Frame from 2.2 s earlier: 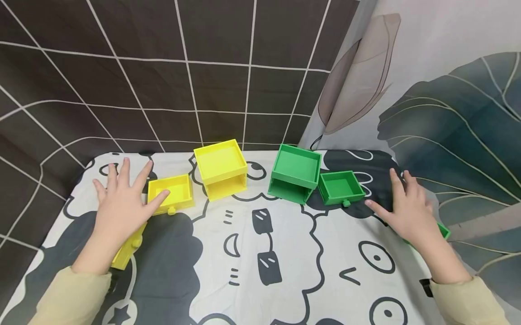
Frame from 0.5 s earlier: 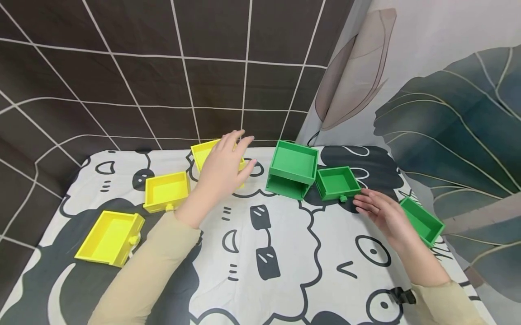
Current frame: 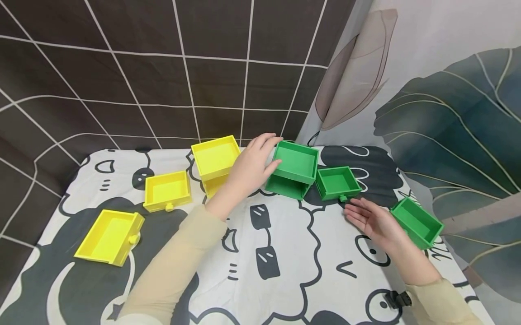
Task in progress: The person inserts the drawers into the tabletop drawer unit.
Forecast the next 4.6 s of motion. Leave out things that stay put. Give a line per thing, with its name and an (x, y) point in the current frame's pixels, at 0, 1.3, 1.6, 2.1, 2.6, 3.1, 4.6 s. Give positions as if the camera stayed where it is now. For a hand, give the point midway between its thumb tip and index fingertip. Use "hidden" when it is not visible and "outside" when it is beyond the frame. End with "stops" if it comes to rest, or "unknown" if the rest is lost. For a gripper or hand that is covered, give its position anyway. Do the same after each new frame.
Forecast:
green drawer with knob: (338, 183) (338, 183) (338, 183) (338, 183) (340, 184) (344, 185) (332, 202)
right hand: (360, 200) (355, 199) (351, 199) (350, 198) (350, 197) (356, 197) (344, 220)

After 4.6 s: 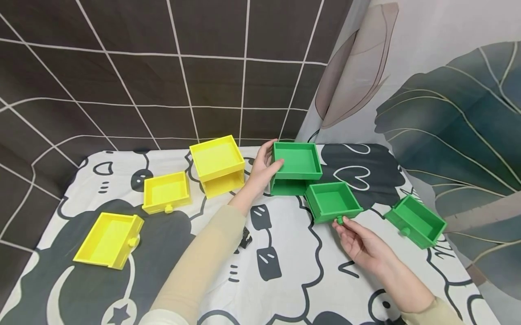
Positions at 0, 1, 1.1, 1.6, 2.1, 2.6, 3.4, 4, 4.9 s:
green drawer with knob: (333, 201) (301, 203) (299, 203) (298, 198) (299, 196) (298, 193) (296, 186) (297, 181) (297, 181)
right hand: (345, 220) (314, 223) (312, 222) (307, 216) (307, 213) (304, 210) (301, 195) (301, 187) (301, 188)

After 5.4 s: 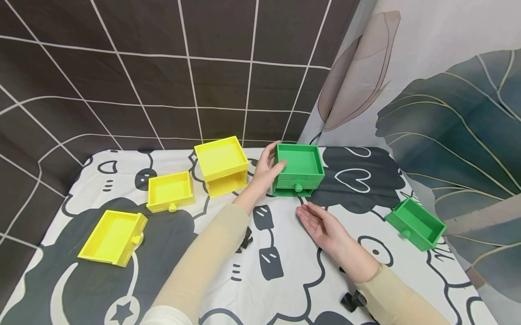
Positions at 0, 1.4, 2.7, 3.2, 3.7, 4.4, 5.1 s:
right hand: (311, 204) (354, 219) (389, 230) (398, 232) (404, 234) (412, 235) (413, 235)

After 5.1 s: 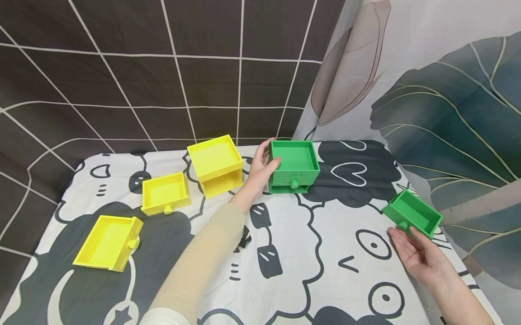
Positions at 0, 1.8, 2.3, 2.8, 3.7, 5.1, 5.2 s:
green drawer with knob: (413, 214) hidden (408, 213) (396, 210) (373, 205) (340, 206) (337, 206)

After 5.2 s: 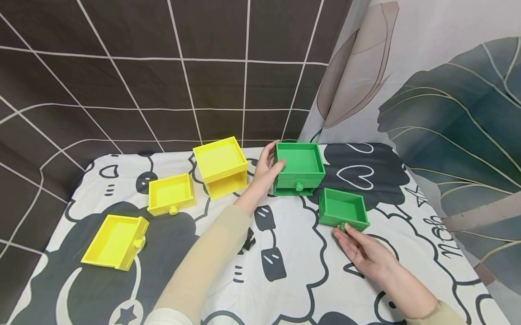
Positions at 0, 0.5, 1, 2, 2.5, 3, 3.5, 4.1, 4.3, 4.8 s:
green drawer with knob: (343, 209) (331, 210) (319, 209) (299, 208) (297, 206) (297, 205) (297, 204) (297, 201) (297, 199) (297, 196)
right hand: (348, 226) (336, 227) (323, 228) (305, 226) (302, 223) (301, 222) (301, 221) (301, 216) (302, 212) (301, 205)

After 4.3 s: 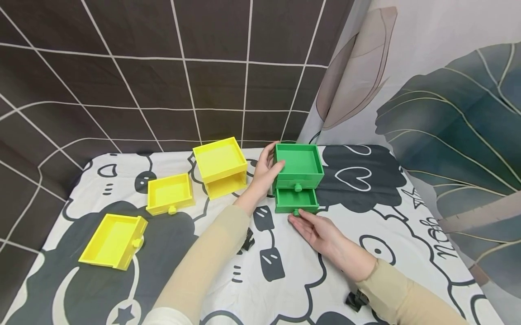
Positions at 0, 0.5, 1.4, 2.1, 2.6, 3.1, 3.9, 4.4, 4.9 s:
right hand: (301, 212) (300, 205) (298, 197) (298, 195) (298, 195) (298, 199) (299, 207) (300, 203) (298, 195)

